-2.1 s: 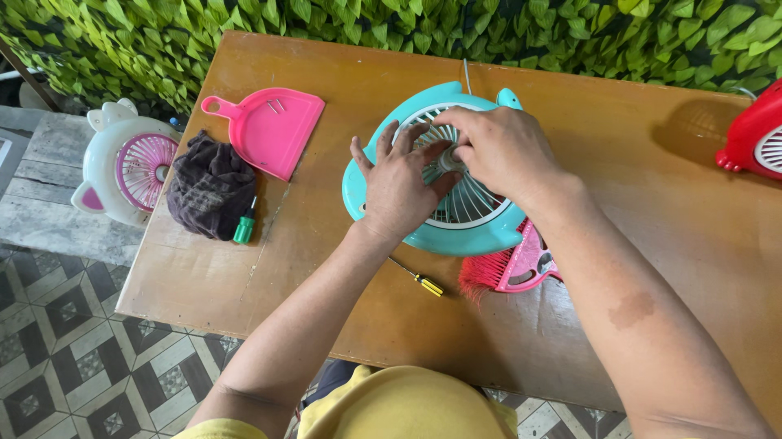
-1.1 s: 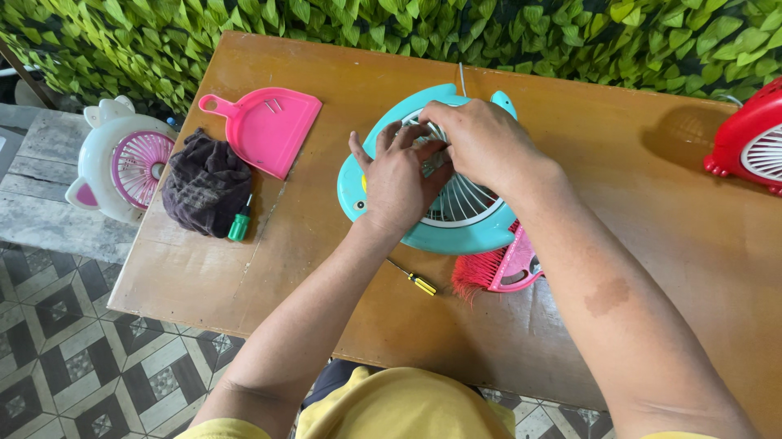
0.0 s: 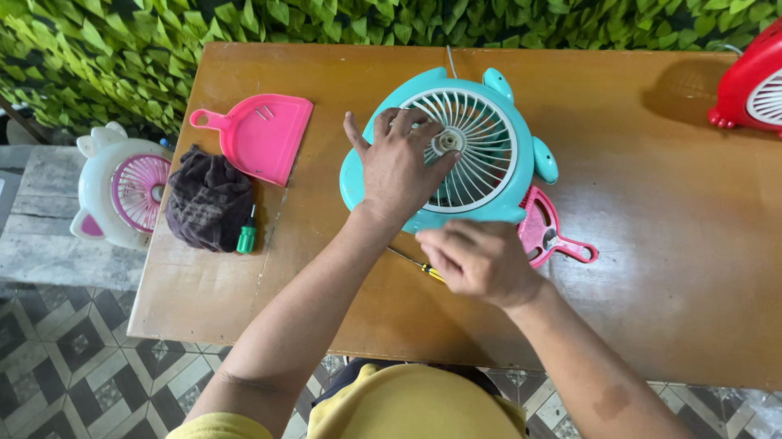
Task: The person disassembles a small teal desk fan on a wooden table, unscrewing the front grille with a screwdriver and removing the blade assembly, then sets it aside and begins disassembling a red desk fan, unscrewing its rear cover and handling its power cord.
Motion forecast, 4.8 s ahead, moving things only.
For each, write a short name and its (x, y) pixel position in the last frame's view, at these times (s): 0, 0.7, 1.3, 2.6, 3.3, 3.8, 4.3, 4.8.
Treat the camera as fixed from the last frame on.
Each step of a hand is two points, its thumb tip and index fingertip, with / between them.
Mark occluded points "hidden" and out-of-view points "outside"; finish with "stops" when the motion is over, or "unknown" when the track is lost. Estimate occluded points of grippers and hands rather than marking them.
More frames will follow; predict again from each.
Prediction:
yellow and black screwdriver: (423, 266) (453, 271) (537, 103) (465, 100) (459, 91) (454, 85) (462, 85) (463, 87)
right hand: (430, 243)/(428, 239) (461, 279)/(467, 269) (540, 102)/(558, 94) (468, 109)/(462, 95) (437, 105)/(473, 75) (444, 99)/(463, 61) (455, 94)/(479, 70) (454, 100)/(479, 74)

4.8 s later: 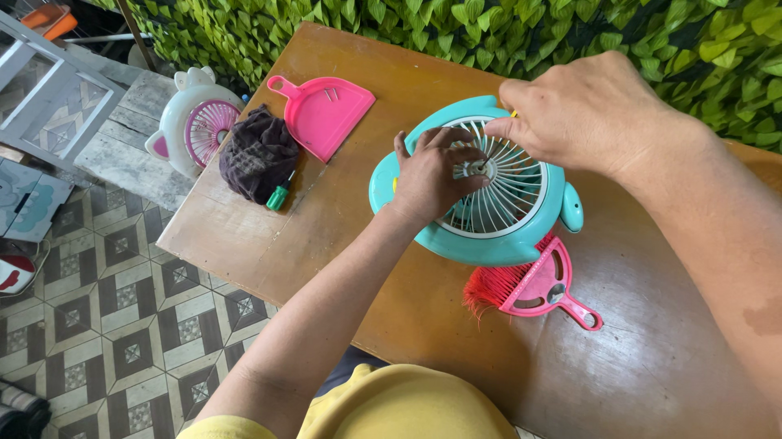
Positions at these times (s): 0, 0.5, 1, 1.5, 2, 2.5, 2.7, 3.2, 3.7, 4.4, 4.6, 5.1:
yellow and black screwdriver: (510, 122) (508, 122) (509, 121) (507, 123) (511, 126) (540, 107) (438, 150) (337, 200) (352, 209) (413, 182) (444, 214) (554, 269)
left hand: (486, 188)/(482, 163) (487, 188)/(483, 163) (487, 188)/(481, 163) (486, 186)/(481, 161) (486, 186)/(480, 161) (443, 161)/(437, 136) (326, 145)/(327, 134) (295, 179)/(298, 167) (324, 170)/(323, 152) (342, 197)/(346, 187) (360, 212)/(360, 200) (398, 182)/(406, 181)
right hand: (496, 132)/(530, 114) (491, 133)/(525, 111) (491, 132)/(518, 107) (494, 136)/(517, 104) (496, 134)/(518, 112) (532, 104)/(547, 108) (438, 154)/(452, 156) (343, 221)/(332, 202) (356, 227)/(345, 217) (429, 189)/(406, 157) (462, 238)/(446, 213) (530, 249)/(545, 272)

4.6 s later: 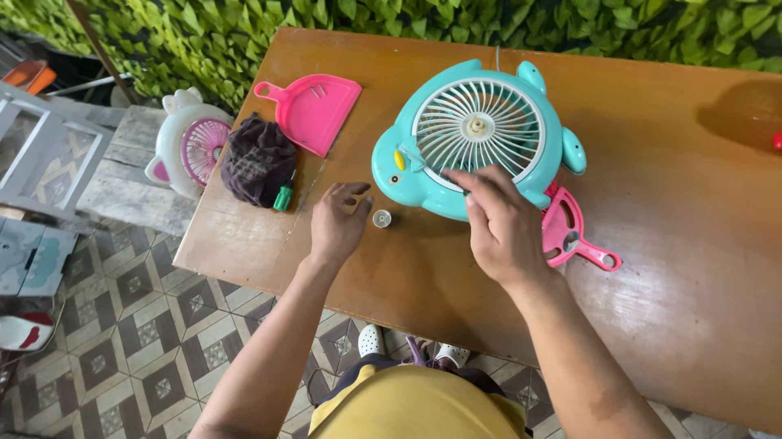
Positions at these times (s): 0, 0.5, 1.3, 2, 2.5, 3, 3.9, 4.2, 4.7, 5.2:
teal penguin-shaped desk fan: (474, 138) (474, 142) (487, 150) (528, 149) (501, 189) stops
yellow and black screwdriver: (450, 177) (566, 217) (667, 208) (659, 206) (595, 263) (615, 192) (358, 187) (360, 194) (353, 185) (347, 191)
left hand: (366, 199)/(364, 188) (398, 162)/(405, 162) (400, 160)/(406, 157) (453, 220)/(462, 182) (417, 235)/(435, 226) (368, 207)/(363, 182) (306, 136)/(308, 135) (314, 144)/(315, 145) (322, 149)/(321, 146) (380, 161)/(384, 165)
right hand: (471, 197)/(452, 175) (539, 202)/(558, 222) (640, 193)/(654, 207) (736, 181)/(657, 192) (570, 244)/(588, 247) (599, 206)/(596, 214) (362, 212)/(354, 190) (367, 223)/(363, 203) (353, 214)/(356, 191) (387, 166)/(391, 153)

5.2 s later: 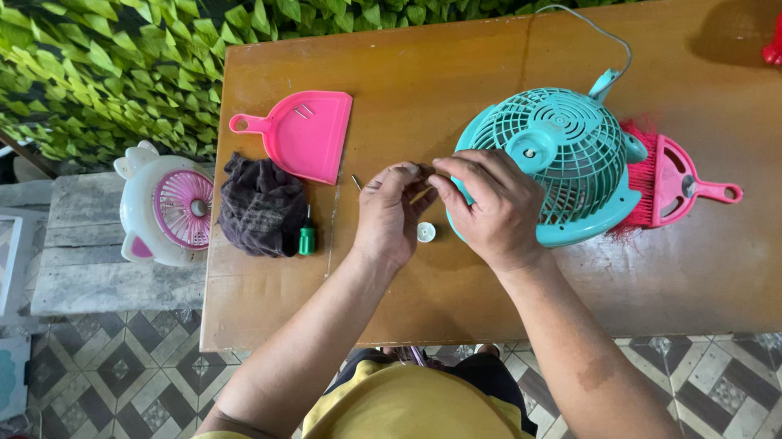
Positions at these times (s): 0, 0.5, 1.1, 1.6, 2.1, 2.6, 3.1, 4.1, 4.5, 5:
teal penguin-shaped desk fan: (550, 165) (550, 165) (526, 158) (533, 154) (531, 155) (533, 155) (534, 156) (522, 161) stops
yellow and black screwdriver: (358, 184) (358, 184) (358, 184) (358, 184) (358, 184) (358, 184) (358, 184) (545, 201) (529, 205) (527, 206)
small metal screw: (426, 169) (470, 187) hidden hidden hidden hidden hidden hidden hidden hidden
left hand: (407, 170)/(413, 173) (449, 186)/(458, 187) (463, 225)/(449, 203) (475, 235)/(448, 199) (472, 234)/(448, 198) (473, 233)/(449, 197) (475, 232)/(452, 196) (462, 236)/(443, 199) stops
right hand: (435, 175)/(442, 161) (485, 192)/(494, 184) (470, 209)/(475, 211) (480, 207)/(485, 211) (474, 201)/(476, 206) (471, 208)/(468, 202) (465, 202)/(464, 198) (541, 191)/(542, 188) (529, 197)/(530, 194) (527, 197)/(528, 194)

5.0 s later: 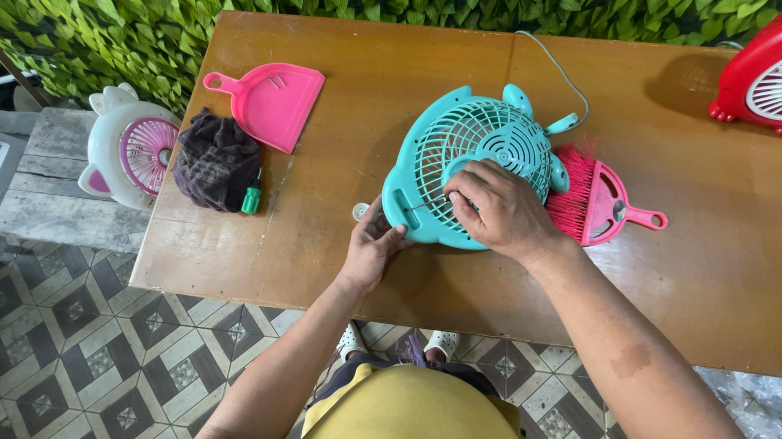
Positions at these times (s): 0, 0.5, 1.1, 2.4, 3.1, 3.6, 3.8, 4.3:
right hand: (454, 194)/(454, 191) (439, 188)/(446, 183) (419, 213)/(422, 203) (412, 218)/(431, 195) (404, 216)/(427, 191) (405, 224)/(434, 200) (407, 216)/(422, 194) (404, 217)/(420, 197)

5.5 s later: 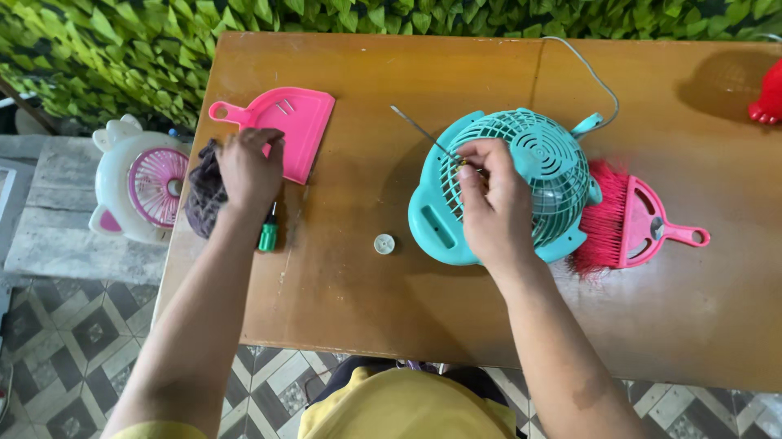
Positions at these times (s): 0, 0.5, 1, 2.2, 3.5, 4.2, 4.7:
yellow and black screwdriver: (459, 162) (366, 172) (408, 169) (528, 252) (397, 186) (370, 159) (433, 169)
small metal screw: hidden hidden (284, 110) (491, 242) (372, 179) (336, 163) (396, 170)
small metal screw: hidden hidden hidden hidden (288, 103) (170, 153) (194, 169)
left hand: (282, 141)/(281, 133) (281, 108)/(284, 109) (281, 112)/(281, 109) (473, 234)/(475, 225) (288, 101)/(286, 103) (176, 171)/(131, 148) (206, 187)/(185, 168)
right hand: (461, 170)/(463, 158) (363, 172)/(364, 160) (396, 170)/(404, 156) (504, 249)/(511, 233) (376, 179)/(378, 184) (341, 161)/(345, 166) (402, 170)/(403, 171)

